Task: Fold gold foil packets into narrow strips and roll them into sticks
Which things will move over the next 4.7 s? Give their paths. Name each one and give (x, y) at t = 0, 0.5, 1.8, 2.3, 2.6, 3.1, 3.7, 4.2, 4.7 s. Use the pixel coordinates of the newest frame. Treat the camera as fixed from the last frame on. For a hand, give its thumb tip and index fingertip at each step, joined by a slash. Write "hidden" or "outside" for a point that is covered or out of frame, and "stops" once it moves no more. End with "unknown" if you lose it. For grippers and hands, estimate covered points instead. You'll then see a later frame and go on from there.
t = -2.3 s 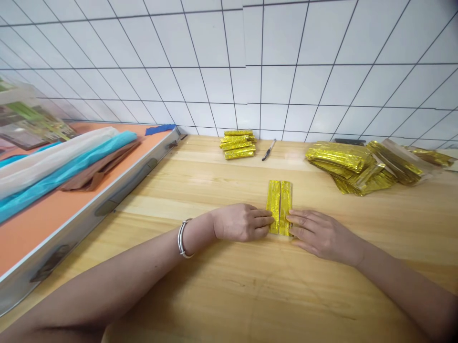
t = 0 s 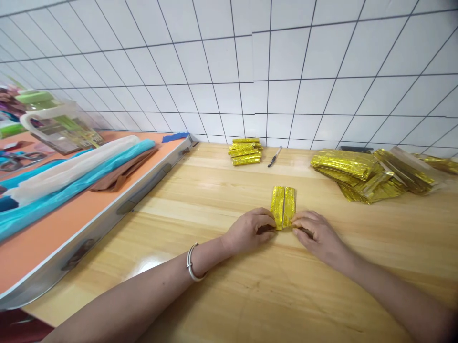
left hand: (274, 234)/(280, 228) (277, 224)/(277, 228) (279, 230)/(280, 225) (281, 229)/(281, 226) (281, 228)/(279, 226) (282, 227)/(278, 227) (276, 224)/(274, 226) (276, 224)/(272, 223) (273, 230)/(284, 232)
right hand: (296, 229)/(291, 230) (294, 228)/(293, 232) (293, 227)/(294, 230) (287, 231)/(286, 229) stops

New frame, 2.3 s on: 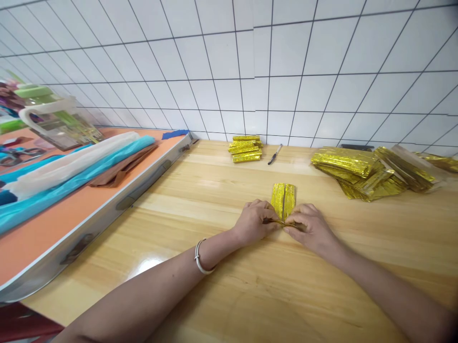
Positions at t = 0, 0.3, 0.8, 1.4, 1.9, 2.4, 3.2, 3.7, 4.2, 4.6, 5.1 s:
left hand: (281, 226)/(280, 223) (281, 225)/(279, 223) (282, 224)/(278, 224) (276, 221)/(273, 222) (276, 221)/(272, 220) (273, 226)/(283, 229) (274, 229)/(286, 229) (277, 230)/(284, 231) (280, 240)/(291, 232) stops
right hand: (287, 227)/(286, 226) (285, 226)/(286, 226) (287, 225)/(291, 228) (286, 224)/(291, 227) (287, 224)/(291, 227) (288, 226)/(292, 227) (293, 223)/(298, 227) (294, 224)/(297, 227) (295, 225)/(298, 227) (295, 225)/(297, 227) (297, 223)/(301, 225)

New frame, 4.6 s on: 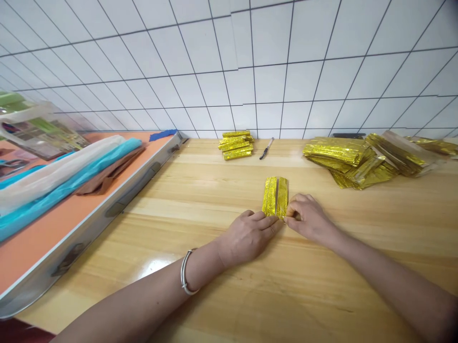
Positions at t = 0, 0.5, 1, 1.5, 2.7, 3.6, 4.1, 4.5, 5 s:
left hand: (270, 236)/(285, 223) (273, 236)/(286, 225) (274, 237)/(286, 225) (259, 239)/(273, 225) (260, 217)/(262, 216) (261, 217)/(259, 219) (264, 224)/(270, 224) (267, 235)/(273, 227) (270, 239)/(279, 226)
right hand: (288, 218)/(290, 220) (289, 216)/(293, 218) (296, 214)/(291, 214) (293, 235)/(278, 223) (284, 240)/(272, 223) (283, 240)/(272, 223) (284, 240)/(274, 224) (289, 235)/(278, 212) (296, 234)/(284, 214)

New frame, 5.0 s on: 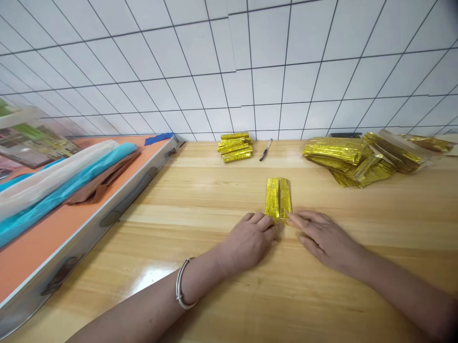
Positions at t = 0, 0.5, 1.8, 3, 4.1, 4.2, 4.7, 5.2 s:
gold foil sheet: (278, 199) (279, 202) (280, 202) (276, 199) (299, 219) (291, 227) (290, 229) (282, 227)
left hand: (276, 242)/(284, 228) (282, 253)/(286, 231) (276, 266)/(281, 233) (282, 256)/(278, 231) (276, 218)/(277, 214) (274, 213)/(276, 210) (271, 214)/(276, 211) (262, 225)/(272, 209)
right hand: (302, 236)/(289, 215) (303, 260)/(289, 228) (302, 256)/(285, 232) (305, 244)/(290, 224) (325, 226)/(313, 211) (334, 259)/(317, 245) (291, 205)/(276, 200) (287, 203)/(276, 201)

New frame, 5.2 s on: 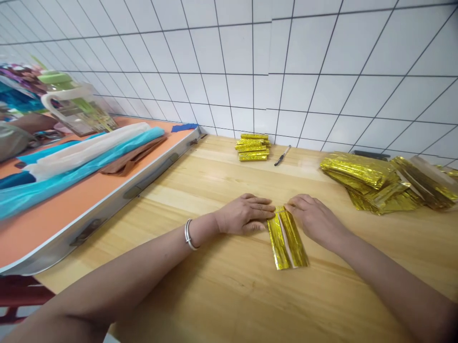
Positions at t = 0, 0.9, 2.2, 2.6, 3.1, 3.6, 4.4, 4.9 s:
left hand: (267, 231)/(279, 218) (266, 224)/(277, 211) (269, 223)/(276, 211) (267, 224)/(275, 212) (267, 224)/(276, 211) (264, 219)/(276, 210) (264, 274)/(278, 261) (265, 269)/(273, 254)
right hand: (296, 214)/(284, 210) (302, 216)/(283, 206) (304, 219)/(289, 206) (306, 221)/(293, 205) (304, 247)/(284, 234) (301, 250)/(281, 237) (297, 262)/(283, 248) (296, 263)/(289, 260)

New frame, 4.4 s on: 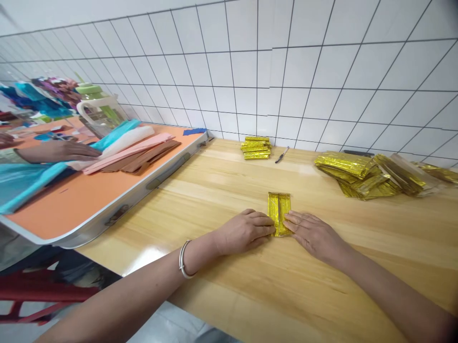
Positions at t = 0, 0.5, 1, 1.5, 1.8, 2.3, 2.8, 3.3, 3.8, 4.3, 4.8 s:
left hand: (270, 240)/(280, 232) (271, 238)/(276, 228) (269, 233)/(273, 232) (269, 224)/(269, 227) (268, 224)/(267, 226) (274, 233)/(274, 233) (278, 244)/(277, 241) (280, 246)/(286, 236) (280, 246)/(289, 231) stops
right hand: (296, 235)/(284, 225) (295, 234)/(289, 233) (295, 234)/(288, 231) (292, 227)/(292, 232) (291, 226)/(294, 231) (292, 225)/(295, 229) (298, 225)/(296, 223) (300, 227)/(293, 226) (297, 229)/(295, 227) (298, 230)/(288, 222) (294, 243)/(288, 231)

